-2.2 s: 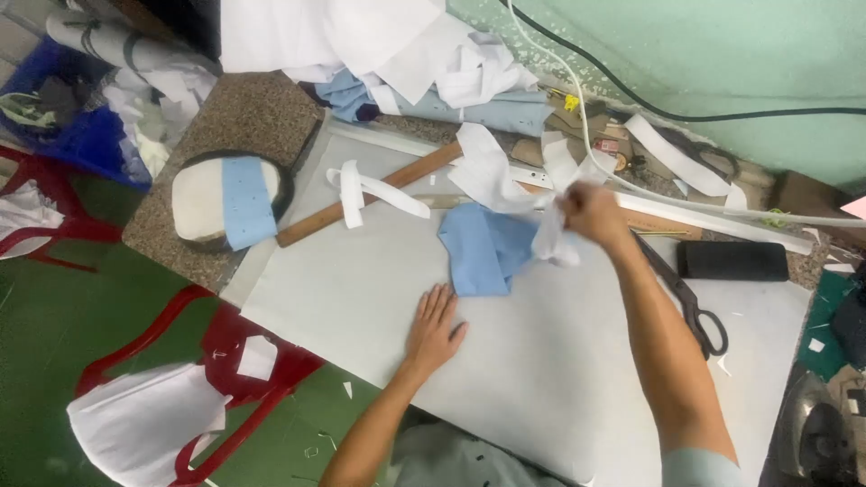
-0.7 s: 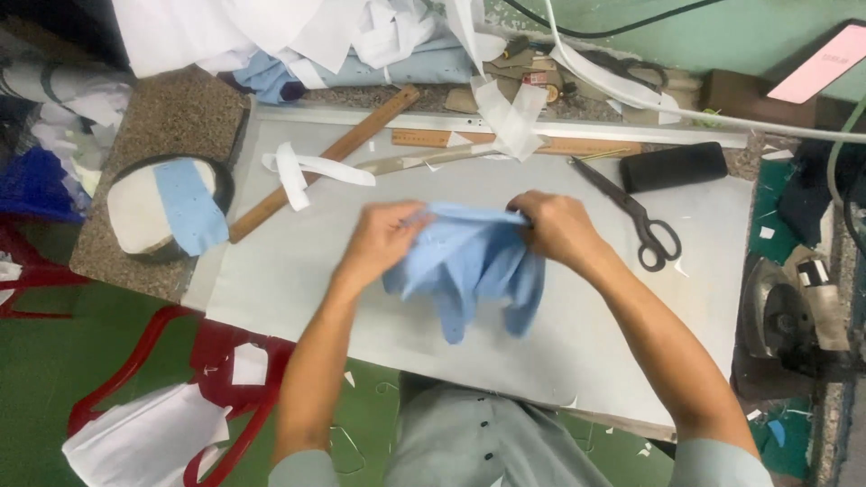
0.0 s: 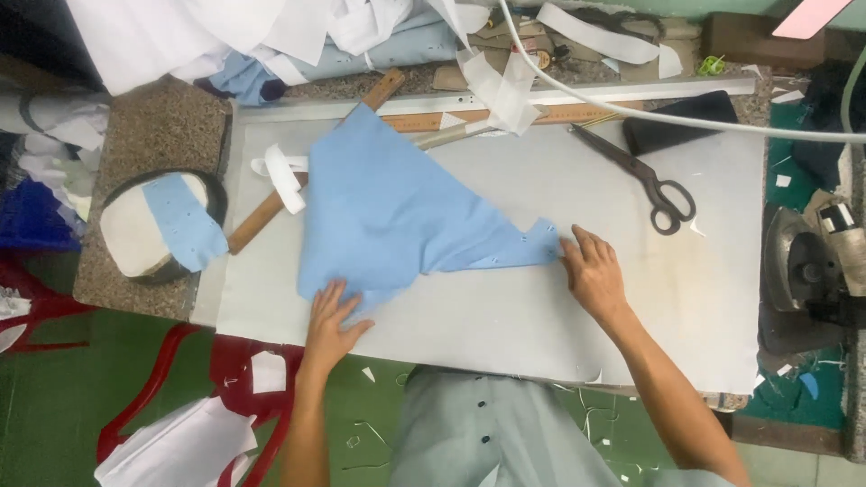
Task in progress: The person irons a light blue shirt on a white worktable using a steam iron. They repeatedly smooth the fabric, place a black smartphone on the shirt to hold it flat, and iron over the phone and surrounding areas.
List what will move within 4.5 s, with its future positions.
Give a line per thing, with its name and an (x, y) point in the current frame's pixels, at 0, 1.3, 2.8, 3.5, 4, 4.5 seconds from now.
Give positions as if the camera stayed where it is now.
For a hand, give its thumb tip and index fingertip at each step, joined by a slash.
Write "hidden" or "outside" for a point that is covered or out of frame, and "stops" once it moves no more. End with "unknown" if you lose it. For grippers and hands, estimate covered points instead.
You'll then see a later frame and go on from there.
large light blue fabric piece: (392, 216) (447, 224) (400, 209) (472, 364) (390, 268) (377, 266)
left hand: (370, 321)/(360, 297) (396, 276)/(370, 250) (338, 249)/(349, 241) (309, 402)/(302, 416) (321, 205)/(316, 209) (420, 265)/(406, 238)
right hand: (567, 256)/(563, 242) (560, 258)/(572, 231) (542, 202)/(542, 202) (619, 342)/(627, 341) (536, 275)/(538, 265) (534, 287)/(556, 264)

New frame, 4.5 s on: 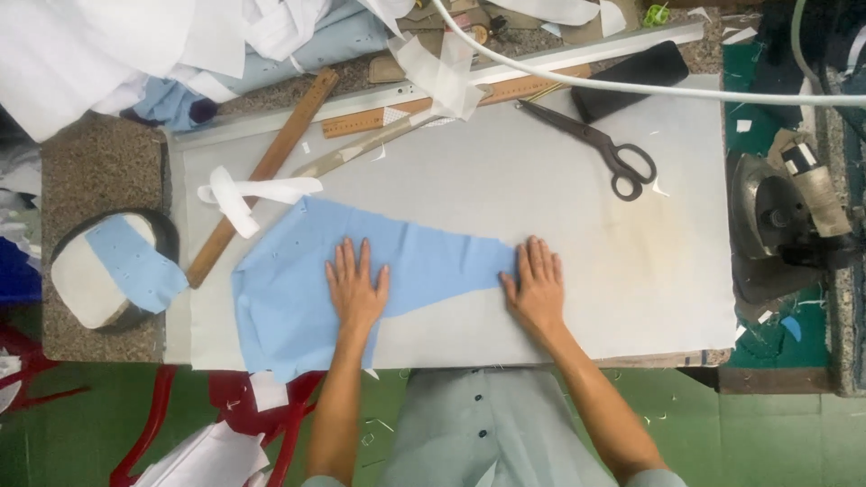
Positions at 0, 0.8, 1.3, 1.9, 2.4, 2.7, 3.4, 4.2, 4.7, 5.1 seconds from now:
steam iron: (782, 214) (789, 214) (543, 229) (502, 201) (512, 189) (532, 183) (530, 184) (513, 171) (510, 175) (520, 187)
white rectangular interfacing strip: (453, 70) (453, 70) (453, 70) (453, 70) (453, 70) (453, 70) (430, 71) (446, 282) (394, 323) (365, 203)
left hand: (385, 268)/(366, 243) (479, 264)/(455, 232) (310, 299)/(274, 292) (295, 294)/(247, 287) (502, 312)/(479, 269) (435, 186)/(432, 181) (420, 105)/(415, 105) (434, 315)/(442, 315) (397, 345)/(394, 340) (400, 259)/(361, 244)
right hand: (502, 273)/(520, 246) (816, 202)/(856, 197) (554, 219)/(566, 208) (541, 233)/(528, 200) (497, 180)/(521, 154) (517, 163)/(541, 151) (522, 175)/(539, 165) (501, 157)/(513, 144) (500, 159)/(513, 145) (511, 175)/(528, 161)

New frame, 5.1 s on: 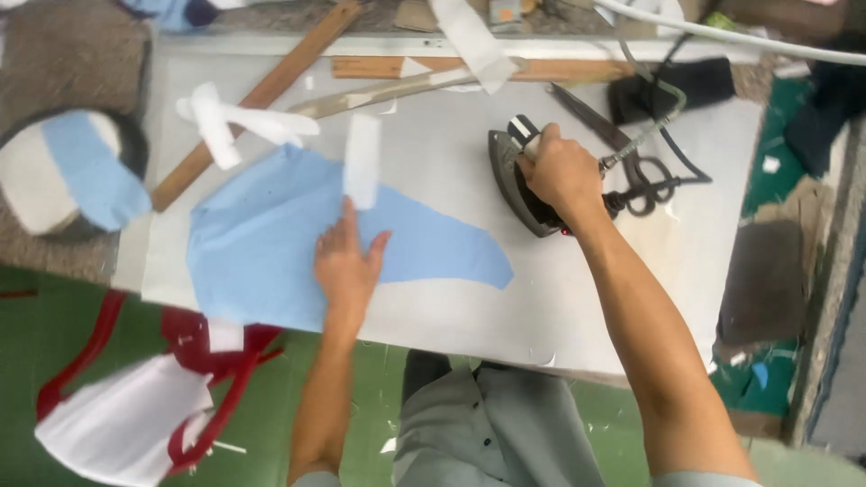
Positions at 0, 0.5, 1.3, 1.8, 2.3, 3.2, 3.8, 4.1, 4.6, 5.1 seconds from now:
white rectangular interfacing strip: (361, 160) (401, 161) (407, 156) (420, 160) (449, 264) (441, 264) stops
left hand: (386, 229)/(348, 204) (578, 457)/(612, 426) (396, 176)/(388, 168) (414, 184)/(405, 172) (434, 272)/(420, 260) (487, 302)/(462, 270) (483, 301)/(457, 271) (481, 301)/(452, 272) (490, 300)/(456, 259) (426, 272)/(396, 260)
right hand: (525, 164)/(547, 153) (521, 158)/(549, 156) (522, 171)/(549, 156) (522, 158)/(548, 151) (521, 153)/(542, 144) (683, 233)/(691, 226) (596, 393)/(606, 384) (519, 158)/(551, 127) (531, 172)/(550, 162) (466, 225)/(466, 218)

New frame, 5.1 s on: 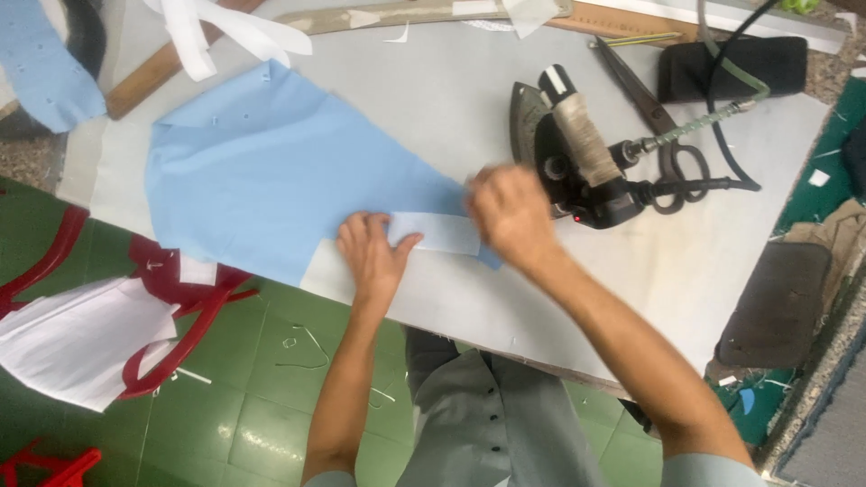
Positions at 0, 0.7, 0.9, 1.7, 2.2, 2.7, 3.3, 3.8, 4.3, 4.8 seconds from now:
steam iron: (568, 152) (568, 152) (568, 152) (562, 162) (569, 230) (544, 244) (504, 237) (466, 225) (454, 226) (457, 230)
white rectangular interfacing strip: (433, 233) (454, 284) (455, 246) (451, 231) (448, 229) (448, 229) (448, 229) hidden hidden hidden
left hand: (418, 240)/(386, 221) (407, 273)/(405, 278) (412, 241)/(410, 244) (462, 288)/(450, 242) (463, 284)/(441, 233) (464, 283)/(439, 231) (422, 266)/(396, 219) (387, 255)/(351, 218) (380, 257)/(338, 223) (406, 291)/(358, 264)
right hand: (471, 194)/(473, 186) (494, 267)/(485, 267) (488, 253)/(488, 269) (557, 144)/(594, 116) (564, 226)/(599, 195) (530, 255)/(555, 216) (484, 259)/(485, 224) (439, 245)/(441, 218) (413, 245)/(419, 207) (679, 110)/(686, 31)

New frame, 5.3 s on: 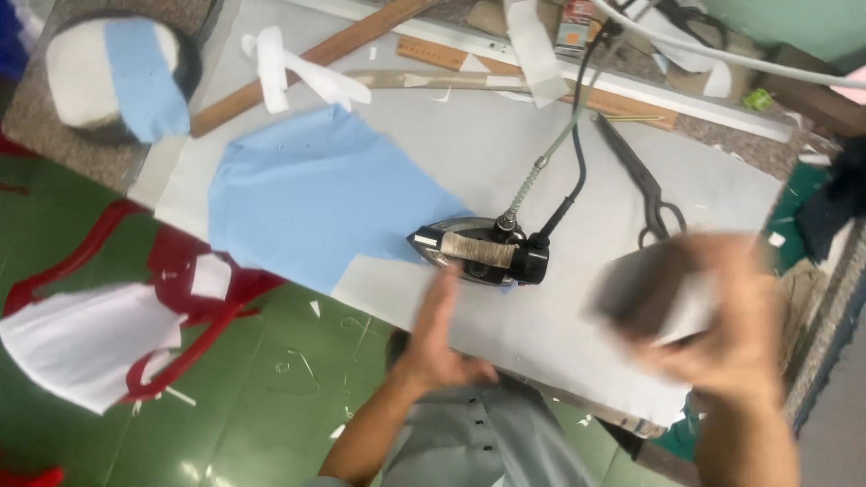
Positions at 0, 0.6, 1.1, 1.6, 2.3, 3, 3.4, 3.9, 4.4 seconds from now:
steam iron: (476, 252) (461, 247) (439, 250) stops
black smartphone: (649, 287) (330, 192) (339, 182) (333, 187) stops
left hand: (495, 376)/(449, 280) (345, 211)/(331, 171) (352, 201)/(344, 161) (417, 218)/(420, 185) (367, 205)/(364, 162) (354, 198)/(360, 165) (403, 236)/(408, 202) (410, 239)/(414, 202) (410, 239)/(414, 202)
right hand: (631, 333)/(683, 241) (442, 240)/(461, 223) (438, 217)/(464, 221) (437, 213)/(457, 232) stops

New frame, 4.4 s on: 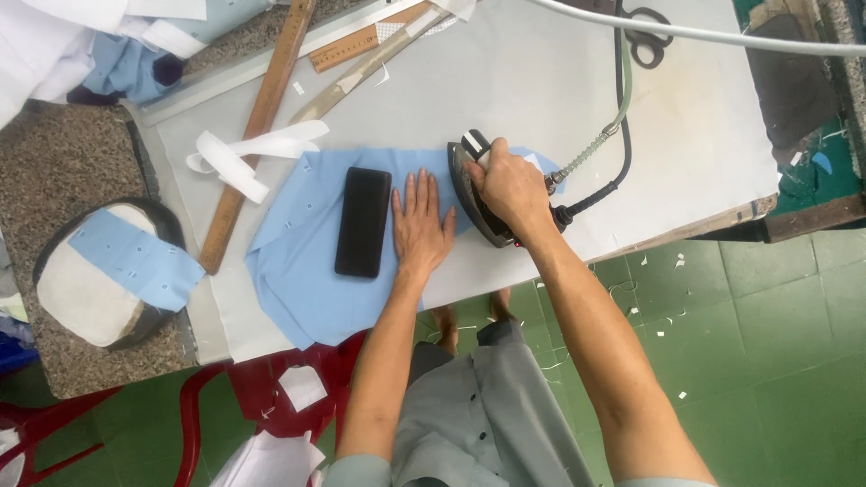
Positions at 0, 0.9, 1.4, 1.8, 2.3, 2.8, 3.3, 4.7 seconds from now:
steam iron: (492, 189) (492, 190) (491, 179) (490, 169) (542, 163) (559, 163) (567, 182) (559, 152)
left hand: (455, 208)/(433, 177) (454, 207)/(434, 177) (454, 208)/(434, 177) (458, 212)/(430, 183) (517, 219)/(481, 193) (520, 219)/(481, 194) (529, 206)/(495, 175) (528, 204)/(495, 176)
right hand: (470, 167)/(494, 168) (470, 166)/(495, 168) (474, 164)/(493, 157) (471, 155)/(487, 146) (522, 155)/(539, 142) (540, 145)/(549, 128) (550, 169)/(569, 158) (543, 136)/(564, 126)

